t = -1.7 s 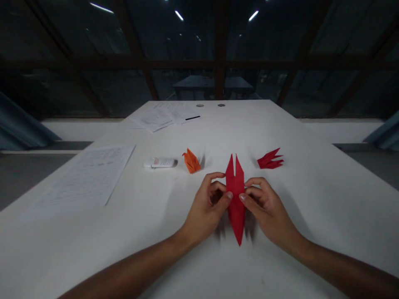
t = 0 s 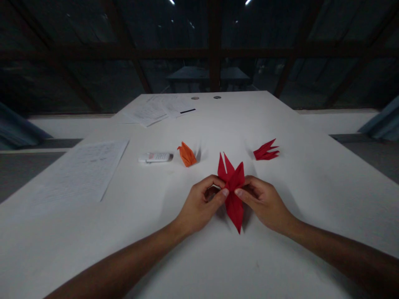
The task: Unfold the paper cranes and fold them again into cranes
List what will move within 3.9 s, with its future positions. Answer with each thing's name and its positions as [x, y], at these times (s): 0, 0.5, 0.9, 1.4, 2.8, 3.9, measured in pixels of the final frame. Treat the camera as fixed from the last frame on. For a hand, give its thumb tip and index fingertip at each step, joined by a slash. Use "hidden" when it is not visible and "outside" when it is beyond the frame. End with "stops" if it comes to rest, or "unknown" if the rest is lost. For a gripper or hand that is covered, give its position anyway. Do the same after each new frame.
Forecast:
red paper crane: [233, 191] [230, 194] [231, 197] [233, 196] [233, 191] [230, 199]
left hand: [228, 191]/[227, 192] [227, 189]/[225, 177] [228, 190]/[224, 179] [227, 190]/[222, 189] [228, 198]/[229, 190] [233, 192]/[235, 191]
right hand: [235, 190]/[234, 190] [234, 191]/[230, 183] [234, 193]/[235, 194] [236, 190]/[236, 193] [239, 194]/[235, 185] [237, 186]/[237, 193]

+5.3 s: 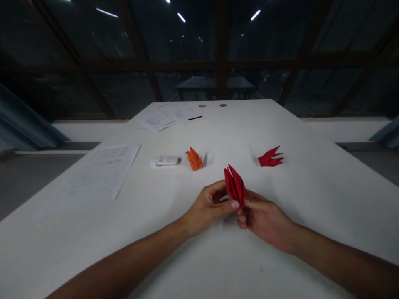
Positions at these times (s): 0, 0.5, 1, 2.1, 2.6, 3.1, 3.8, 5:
red paper crane: [235, 187] [231, 216] [228, 210] [234, 191] [240, 199] [242, 205] [241, 206] [240, 201]
left hand: [241, 206]/[244, 195] [239, 225]/[253, 196] [239, 219]/[240, 203] [238, 197]/[231, 201] [240, 206]/[233, 208] [242, 213]/[235, 213] unknown
right hand: [240, 199]/[238, 200] [246, 212]/[249, 214] [243, 209]/[244, 200] [242, 196]/[240, 191] [253, 194]/[247, 184] [255, 199]/[250, 199] [252, 203]/[251, 205] [256, 184]/[251, 184]

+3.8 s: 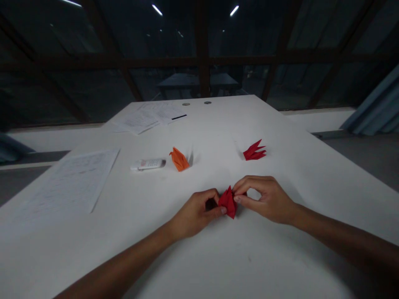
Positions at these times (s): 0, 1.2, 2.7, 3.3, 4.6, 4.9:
red paper crane: [228, 203] [227, 197] [223, 185] [217, 180] [222, 164] [222, 162]
right hand: [237, 199]/[236, 201] [240, 179]/[236, 180] [238, 190]/[242, 193] [240, 181]/[244, 194] [236, 174]/[236, 161] [229, 172]/[226, 158]

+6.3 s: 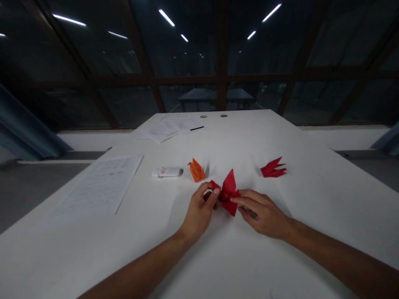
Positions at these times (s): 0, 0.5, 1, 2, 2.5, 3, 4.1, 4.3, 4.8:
red paper crane: [228, 194] [227, 190] [235, 196] [245, 178] stops
orange paper crane: [197, 171] [197, 171] [197, 171] [197, 171] [197, 171] [196, 171] [230, 195] [228, 193] [226, 194]
red paper crane: [272, 169] [272, 169] [272, 169] [272, 169] [260, 172] stops
left hand: [220, 189]/[219, 195] [216, 188]/[214, 189] [232, 204]/[224, 189] [229, 202]/[221, 190] [238, 228]/[244, 224] [200, 182]/[195, 174] [228, 205]/[218, 184] [229, 203]/[214, 183] [227, 205]/[213, 178]
right hand: [242, 208]/[228, 200] [243, 208]/[230, 193] [242, 193]/[233, 190] [289, 158]/[284, 150] [270, 175]/[267, 175] [274, 163]/[273, 161] [235, 199]/[232, 196] [233, 199]/[231, 193] [231, 204]/[232, 202]

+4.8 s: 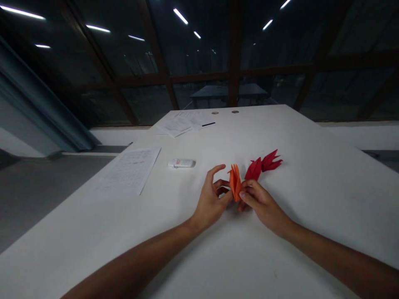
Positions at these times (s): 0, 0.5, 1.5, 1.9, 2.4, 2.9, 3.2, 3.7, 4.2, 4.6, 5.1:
orange paper crane: [235, 184] [236, 195] [239, 185] [237, 183] [237, 181] [238, 181] [237, 183] [237, 185] [233, 189] [236, 187] [240, 183]
left hand: [236, 192]/[224, 168] [228, 182]/[228, 179] [242, 196]/[228, 174] [242, 193]/[233, 184] [242, 193]/[237, 184] [242, 194]/[238, 184] [239, 192]/[236, 183] [242, 192]/[235, 182] [242, 195]/[231, 175] [243, 197]/[236, 184] [240, 193]/[233, 179]
right hand: [239, 192]/[240, 190] [244, 201]/[245, 197] [240, 198]/[245, 196] [238, 203]/[243, 195] [241, 198]/[243, 193] [241, 199]/[243, 190] [244, 193]/[243, 189] [242, 201]/[245, 194] [243, 205]/[242, 198] [244, 205]/[246, 192] [245, 197]/[249, 186]

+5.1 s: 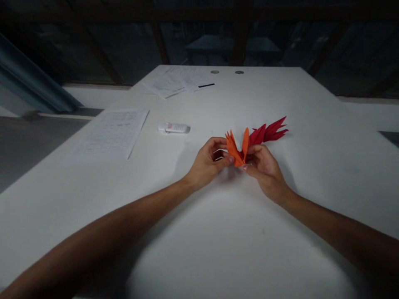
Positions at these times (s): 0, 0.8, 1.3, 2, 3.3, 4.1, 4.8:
left hand: [236, 160]/[230, 146] [239, 164]/[232, 149] [233, 158]/[232, 146] [237, 158]/[233, 147] [235, 154]/[229, 156] [237, 158]/[229, 153] [234, 153]/[228, 148]
right hand: [242, 165]/[247, 154] [246, 159]/[246, 157] [240, 161]/[245, 155] [239, 161]/[243, 160] [241, 160]/[247, 153] [243, 159]/[246, 156] [243, 163]/[248, 164]

